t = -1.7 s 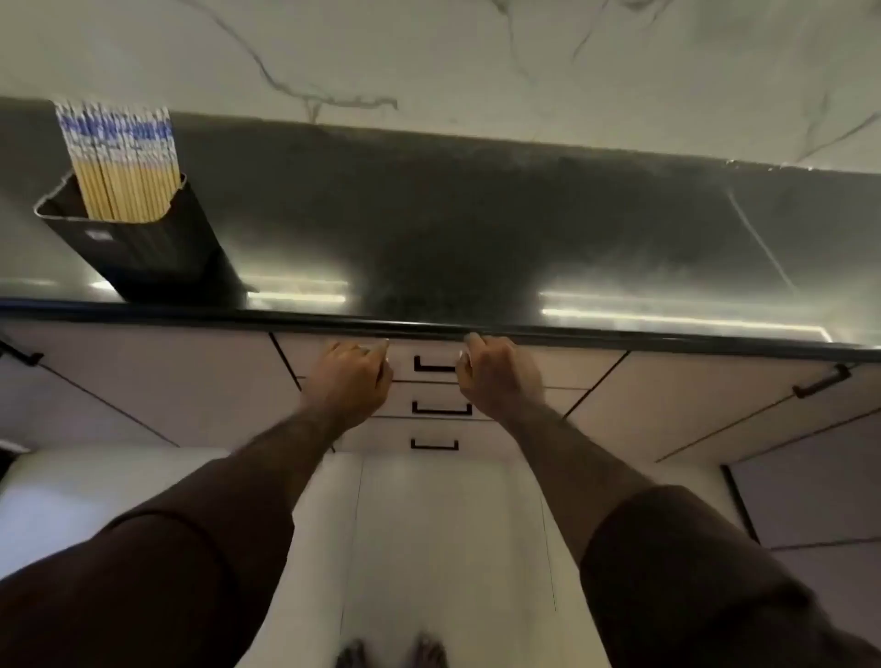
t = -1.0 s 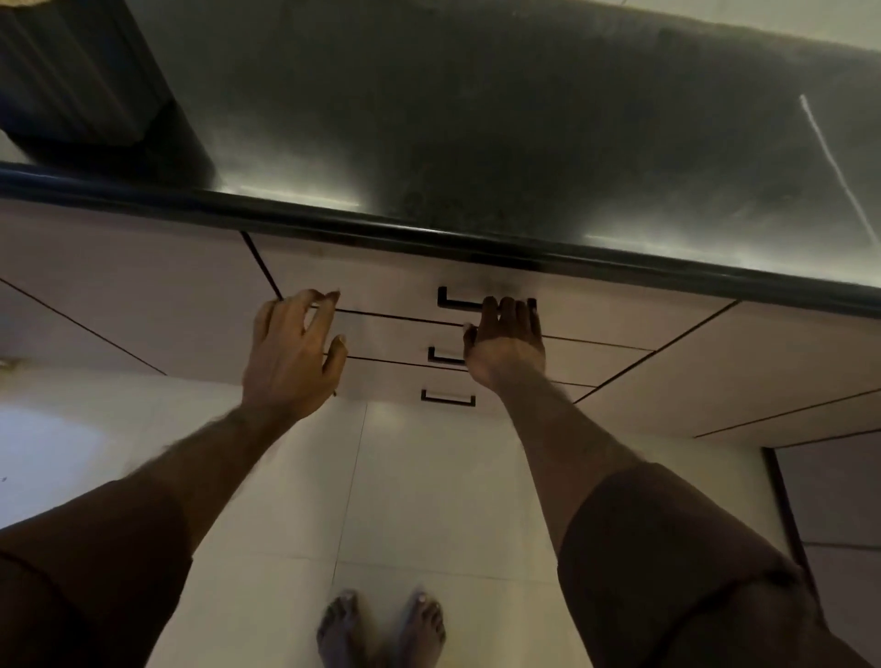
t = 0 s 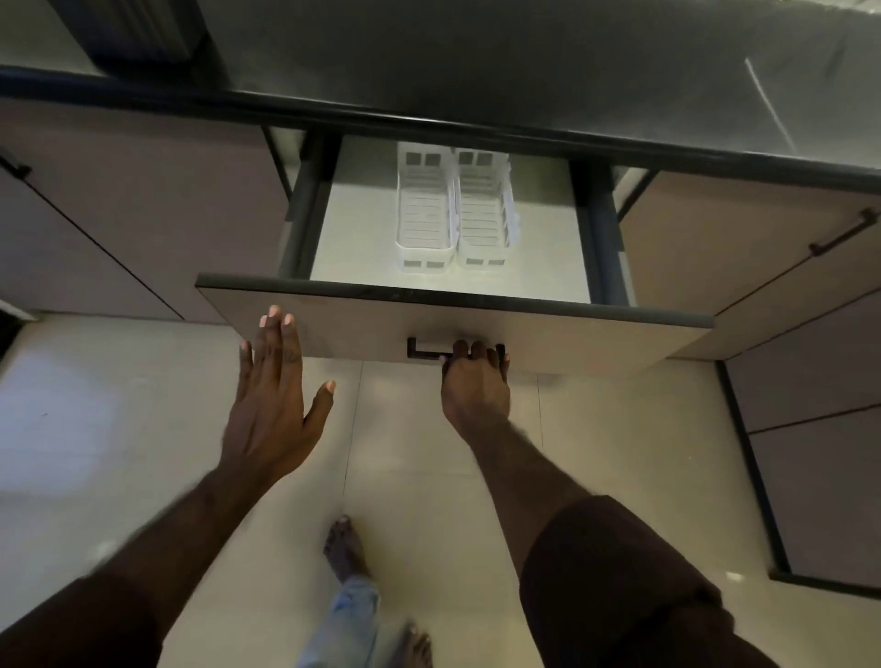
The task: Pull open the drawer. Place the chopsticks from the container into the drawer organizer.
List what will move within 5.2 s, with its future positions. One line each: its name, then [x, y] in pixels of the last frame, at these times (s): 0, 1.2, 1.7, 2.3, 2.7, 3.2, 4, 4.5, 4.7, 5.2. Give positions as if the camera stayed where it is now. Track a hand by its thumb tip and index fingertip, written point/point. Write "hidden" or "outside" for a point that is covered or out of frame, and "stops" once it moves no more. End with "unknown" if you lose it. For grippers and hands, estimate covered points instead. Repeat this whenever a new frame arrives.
drawer with black handle: [454, 262] [449, 308] stops
bunch of blue-topped wooden chopsticks: hidden hidden hidden outside outside outside outside [254, 37] [369, 143] [410, 263]
left hand: [332, 383]/[288, 320] outside outside outside outside outside outside outside [376, 73]/[375, 68] [420, 239]/[405, 210]
right hand: [446, 361]/[459, 346] [9, 12]/[75, 62] outside outside outside outside outside [259, 123]/[260, 142] [365, 197]/[351, 205] [409, 279]/[393, 277]

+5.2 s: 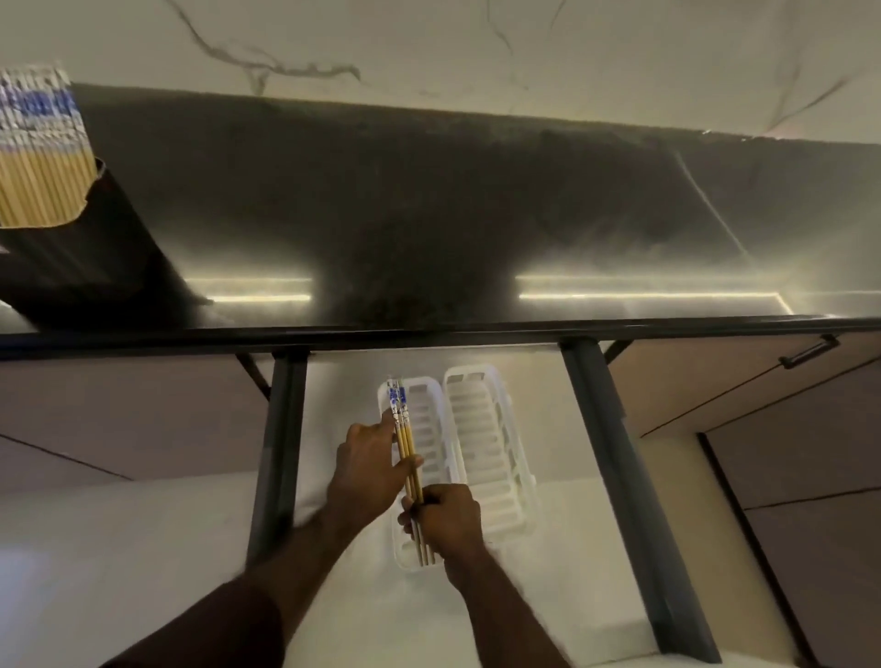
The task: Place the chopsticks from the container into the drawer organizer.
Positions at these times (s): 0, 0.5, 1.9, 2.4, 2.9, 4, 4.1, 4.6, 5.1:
bunch of blue-topped wooden chopsticks: [410, 471] [403, 483] [390, 511] stops
left hand: [421, 454]/[398, 413] [424, 478]/[416, 427] outside outside outside outside outside unknown
right hand: [417, 513]/[400, 515] [409, 506]/[402, 517] outside outside outside outside outside outside outside

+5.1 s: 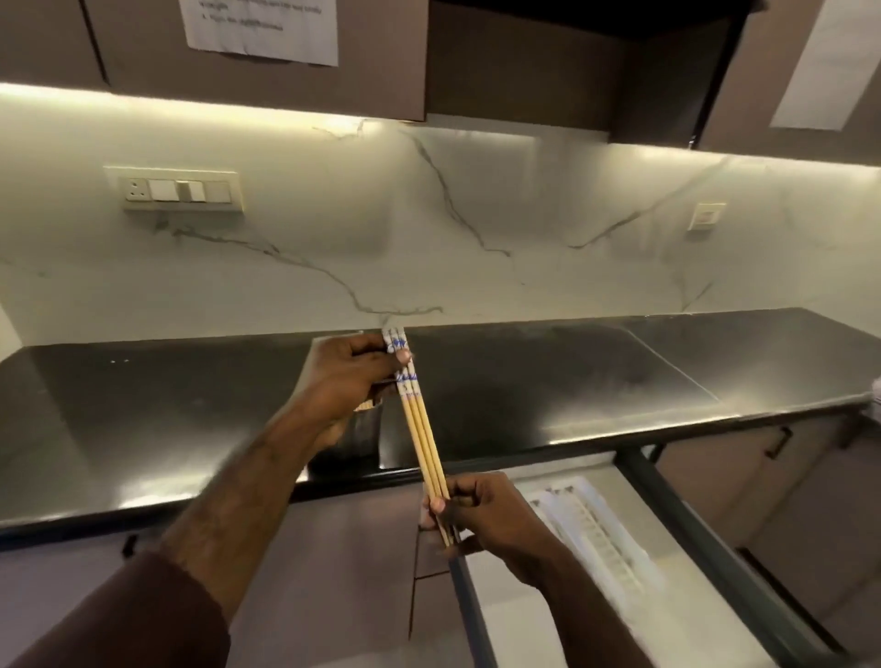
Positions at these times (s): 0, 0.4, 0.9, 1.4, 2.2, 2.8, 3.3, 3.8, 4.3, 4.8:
bunch of blue-topped wooden chopsticks: [420, 434] [641, 516] [614, 545] [570, 558] [562, 564] [584, 573] hidden hidden hidden hidden
left hand: [408, 359]/[408, 350] [612, 469]/[606, 459] [601, 531]/[594, 526] [570, 553]/[549, 516] [569, 565]/[556, 536] [587, 532]/[580, 512] [566, 458]/[547, 424] [286, 408]/[271, 371] [287, 364]/[280, 339] [321, 354]/[323, 343]
right hand: [432, 497]/[424, 502] [635, 573]/[638, 587] [622, 589]/[619, 597] [582, 592]/[580, 598] [569, 579]/[572, 567] [592, 514]/[599, 494] [596, 445]/[591, 419] [330, 397]/[336, 363] [300, 364]/[305, 350] [325, 360]/[331, 351]

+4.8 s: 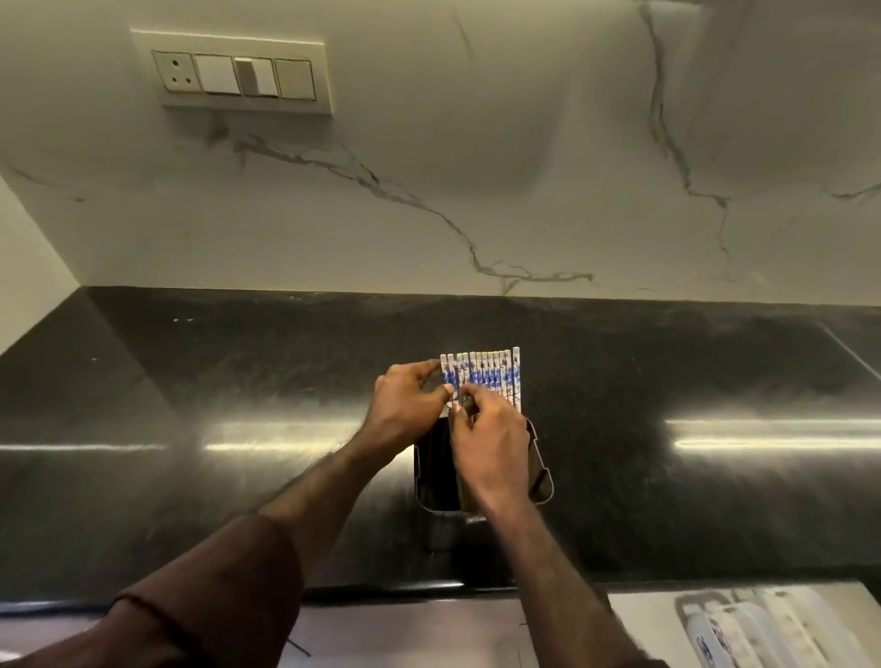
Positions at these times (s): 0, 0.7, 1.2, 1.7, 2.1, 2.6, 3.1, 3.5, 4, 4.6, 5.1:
bunch of blue-topped wooden chopsticks: [456, 431] [427, 384] [403, 294] outside outside outside outside outside outside outside outside
left hand: [450, 385]/[452, 362] [436, 322]/[434, 306] [415, 161]/[418, 145] outside/[687, 605] outside outside outside outside outside/[756, 664] outside/[764, 657] outside/[765, 662]
right hand: [459, 400]/[465, 380] [416, 386]/[418, 375] [398, 387]/[389, 375] outside outside outside outside outside outside outside outside

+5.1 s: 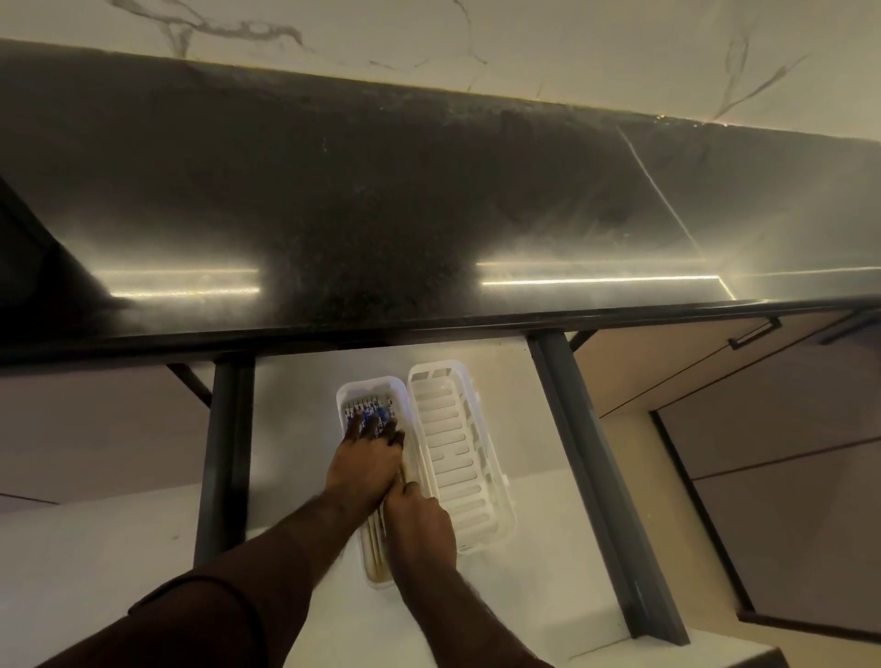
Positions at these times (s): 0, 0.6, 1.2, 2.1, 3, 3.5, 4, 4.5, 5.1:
bunch of blue-topped wooden chopsticks: hidden hidden hidden hidden outside hidden hidden hidden [488, 456]
left hand: [397, 457]/[401, 425] [369, 451]/[389, 377] unknown
right hand: [378, 505]/[395, 493] [336, 518]/[358, 440] unknown

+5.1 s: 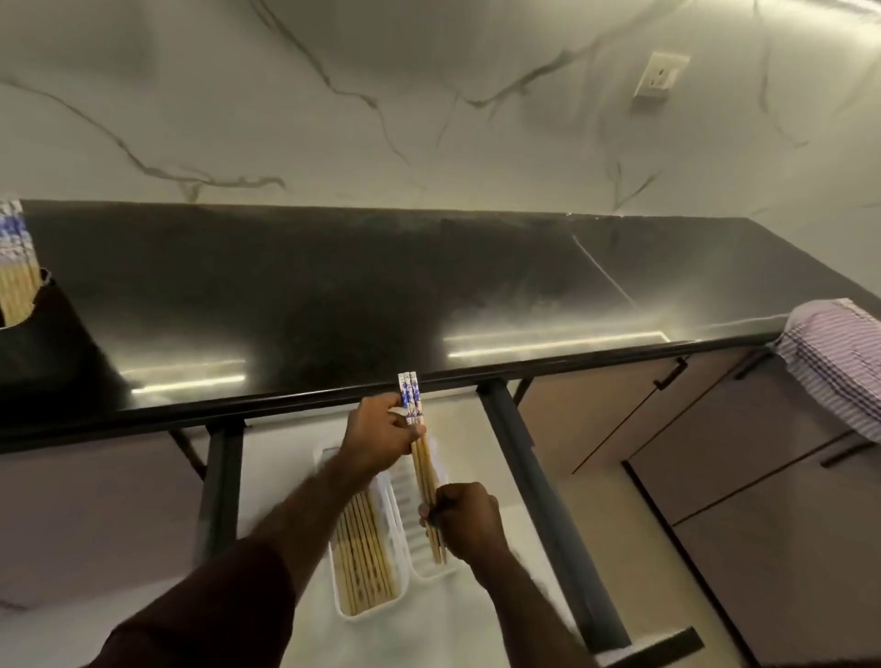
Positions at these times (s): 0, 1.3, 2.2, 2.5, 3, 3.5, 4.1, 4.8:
bunch of blue-topped wooden chopsticks: [424, 468] [407, 509] [406, 523] [406, 523] hidden hidden hidden hidden
left hand: [422, 427]/[419, 413] [412, 509]/[404, 485] [410, 399]/[413, 365] [261, 315]/[271, 258] outside outside outside outside
right hand: [423, 506]/[423, 511] [411, 517]/[416, 523] [436, 412]/[438, 406] [308, 328]/[309, 322] outside outside outside outside

